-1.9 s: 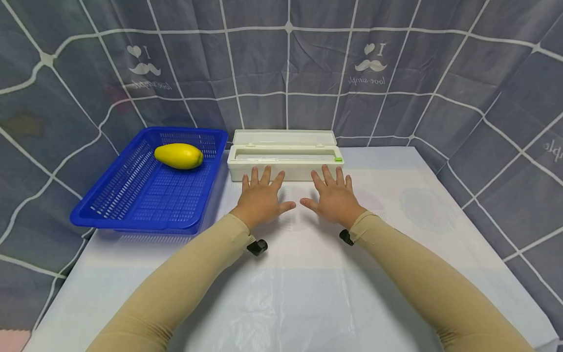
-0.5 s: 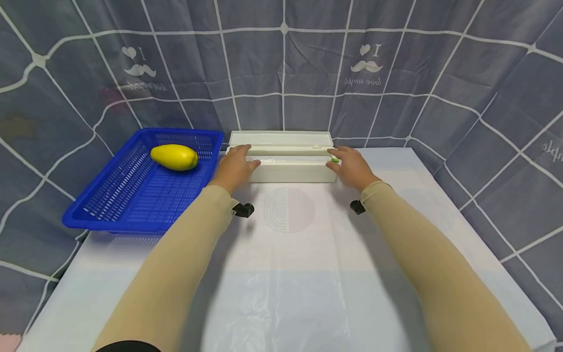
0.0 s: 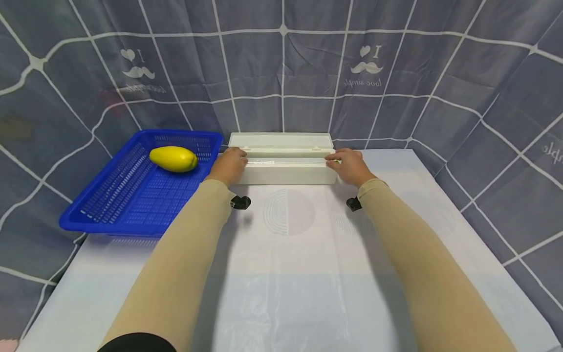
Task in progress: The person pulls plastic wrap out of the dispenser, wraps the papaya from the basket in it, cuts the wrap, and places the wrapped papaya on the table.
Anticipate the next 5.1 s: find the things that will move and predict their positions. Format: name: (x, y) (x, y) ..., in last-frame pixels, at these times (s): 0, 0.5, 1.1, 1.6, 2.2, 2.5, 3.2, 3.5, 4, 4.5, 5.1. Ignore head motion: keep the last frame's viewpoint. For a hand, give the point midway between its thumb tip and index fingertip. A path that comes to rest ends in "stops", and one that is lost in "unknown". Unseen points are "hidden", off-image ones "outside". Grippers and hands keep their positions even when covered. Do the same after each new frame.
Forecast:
clear plastic wrap sheet: (283, 160) (284, 161) (285, 160) (284, 158) (286, 157) (286, 157) (285, 158) (284, 158) (284, 154) (284, 149) (284, 144)
left hand: (243, 156) (242, 159) (242, 157) (242, 153) (243, 152) (240, 155) (237, 157) (234, 154) (232, 147) (229, 139) (223, 127)
right hand: (324, 160) (323, 161) (323, 160) (325, 154) (327, 150) (328, 150) (330, 152) (331, 151) (334, 146) (336, 139) (340, 129)

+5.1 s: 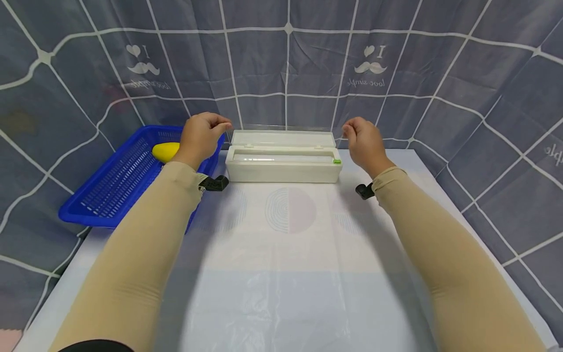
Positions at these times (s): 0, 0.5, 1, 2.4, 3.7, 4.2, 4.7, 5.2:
clear plastic wrap sheet: (287, 142) (286, 136) (288, 131) (287, 118) (285, 197) (284, 215) (285, 216) (285, 221)
left hand: (227, 124) (226, 112) (221, 102) (203, 80) (204, 221) (219, 254) (227, 268) (233, 276)
right hand: (342, 128) (350, 115) (357, 105) (374, 85) (362, 222) (343, 241) (332, 260) (330, 268)

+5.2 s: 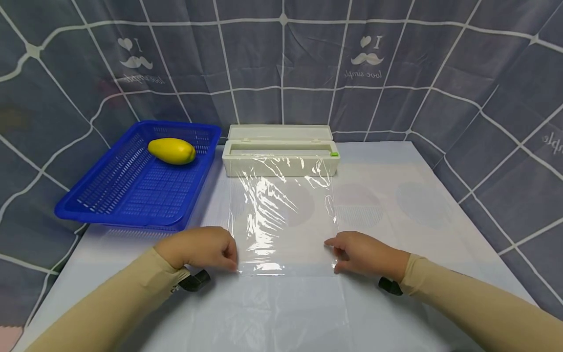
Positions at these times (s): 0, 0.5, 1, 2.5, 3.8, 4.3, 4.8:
left hand: (231, 270) (233, 256) (237, 250) (236, 230) (169, 143) (169, 148) (169, 148)

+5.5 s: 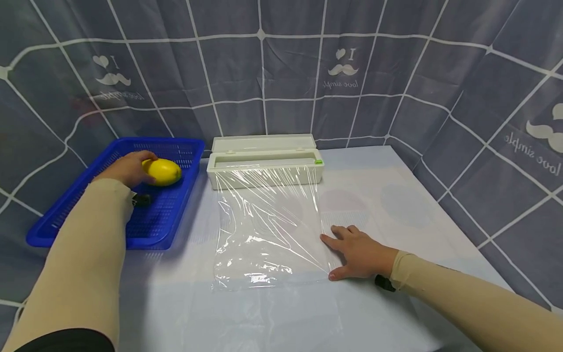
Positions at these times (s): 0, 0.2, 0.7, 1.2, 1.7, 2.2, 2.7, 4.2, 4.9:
yellow papaya: (163, 172) (165, 172) (167, 172) (166, 165) (162, 147) (170, 135) (203, 145) (272, 211) (273, 217)
left hand: (152, 170) (153, 172) (157, 173) (157, 164) (154, 146) (162, 133) (197, 144) (265, 210) (266, 217)

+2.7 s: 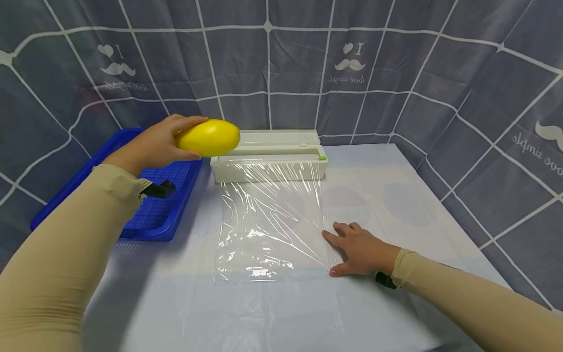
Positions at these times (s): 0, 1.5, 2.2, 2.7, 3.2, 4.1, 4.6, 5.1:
yellow papaya: (208, 138) (275, 206) (276, 212) (276, 214) (276, 214) (277, 215) (278, 222) (278, 221)
left hand: (201, 137) (267, 205) (268, 212) (267, 213) (267, 213) (269, 215) (271, 221) (270, 222)

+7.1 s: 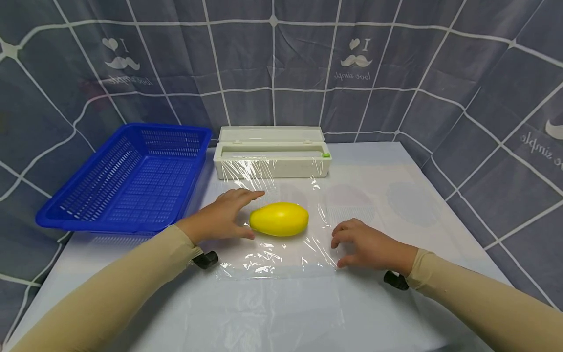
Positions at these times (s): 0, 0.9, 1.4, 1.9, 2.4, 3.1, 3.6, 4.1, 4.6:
clear plastic wrap sheet: (275, 225) (275, 225) (278, 220) (278, 214) (278, 202) (279, 196) stops
left hand: (256, 216) (220, 277) (223, 272) (224, 258) (227, 236) (227, 211) (229, 210) (230, 205) (263, 223)
right hand: (333, 260) (339, 276) (339, 270) (341, 257) (342, 231) (336, 208) stops

